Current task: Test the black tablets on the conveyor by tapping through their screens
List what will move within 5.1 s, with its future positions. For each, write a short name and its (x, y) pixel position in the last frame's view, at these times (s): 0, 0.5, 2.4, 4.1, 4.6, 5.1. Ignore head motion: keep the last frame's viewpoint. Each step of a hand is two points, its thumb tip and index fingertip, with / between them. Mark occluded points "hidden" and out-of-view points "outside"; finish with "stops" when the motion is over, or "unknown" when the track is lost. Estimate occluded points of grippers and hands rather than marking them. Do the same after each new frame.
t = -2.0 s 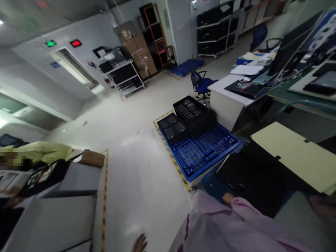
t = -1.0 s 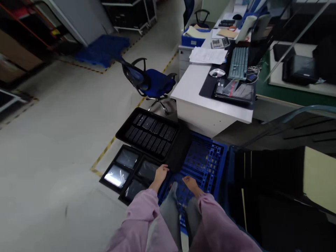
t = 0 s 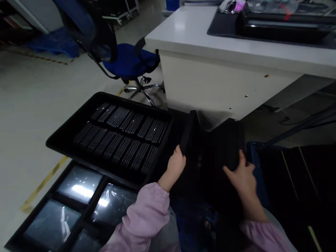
black foam tray: (223, 165) (209, 160) (209, 160) (209, 160) (209, 160) hidden
black foam tray: (189, 143) (188, 160) hidden (185, 156) stops
black tablet in plastic film: hidden hidden (156, 135) (181, 169) (181, 168) (182, 166)
black tablet in plastic film: hidden hidden (144, 133) (132, 136) (132, 135) (175, 145)
left hand: (180, 157)/(178, 147) (153, 156)/(156, 153) (152, 146)/(146, 145) (127, 144)/(127, 135) (127, 144)/(124, 135) (167, 139)/(168, 138)
right hand: (220, 163)/(237, 152) (194, 150)/(193, 143) (176, 140)/(183, 96) (173, 160)/(173, 156) unknown

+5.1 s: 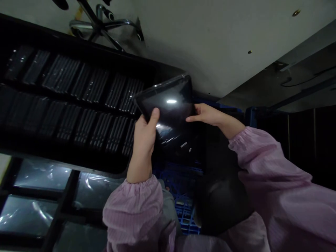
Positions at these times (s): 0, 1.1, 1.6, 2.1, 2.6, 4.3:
black foam tray: hidden hidden (227, 124) (236, 119) (187, 124) hidden
black tablet in plastic film: (169, 112) hidden (184, 114) (184, 114) hidden hidden
left hand: (155, 105)/(156, 105) (153, 110)/(146, 107) (154, 111)/(145, 107) (154, 112)/(145, 107) (155, 113)/(148, 106) (180, 107)/(177, 104)

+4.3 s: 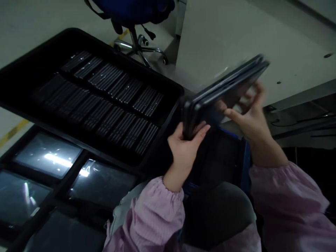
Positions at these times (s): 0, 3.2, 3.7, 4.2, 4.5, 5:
black tablet in plastic film: hidden hidden hidden hidden (158, 99) (230, 102)
black tablet in plastic film: hidden hidden hidden hidden (153, 97) (213, 90)
right hand: (221, 107)/(231, 82) (176, 117)/(178, 118) (156, 108)/(153, 104) (153, 103)/(155, 108) (158, 89)/(162, 94) (224, 120)/(217, 88)

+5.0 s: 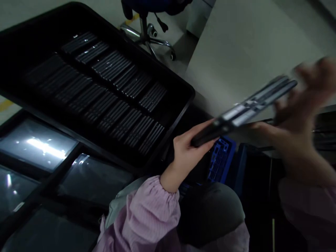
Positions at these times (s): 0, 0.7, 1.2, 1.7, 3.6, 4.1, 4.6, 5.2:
black tablet in plastic film: (247, 114) (193, 162) (183, 167) (189, 165) (185, 157) (185, 157) (185, 157) hidden
black tablet in plastic film: (244, 105) (193, 157) (184, 162) (195, 128) (197, 139) stops
black foam tray with yellow backing: hidden hidden hidden hidden hidden outside outside (292, 214)
left hand: (220, 139)/(218, 127) (185, 129)/(188, 128) unknown
right hand: (241, 133)/(236, 99) (186, 156)/(181, 148) (176, 147)/(180, 148) (201, 129)/(199, 126) (201, 158)/(201, 155) outside outside outside/(262, 251)

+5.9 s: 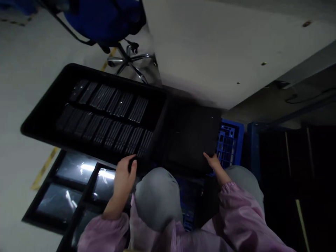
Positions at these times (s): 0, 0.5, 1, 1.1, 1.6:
black foam tray with yellow backing: (192, 137) (185, 148) stops
pair of black tablets: hidden (142, 112) (146, 111) (144, 109) (168, 154)
left hand: (136, 162)/(139, 160) (139, 164)/(142, 168) (143, 162)/(146, 164) (144, 162)/(146, 163) (158, 197)/(145, 146)
right hand: (201, 150)/(205, 147) (142, 116)/(139, 119) (145, 112)/(147, 117) (144, 109)/(147, 113) (165, 151)/(150, 136)

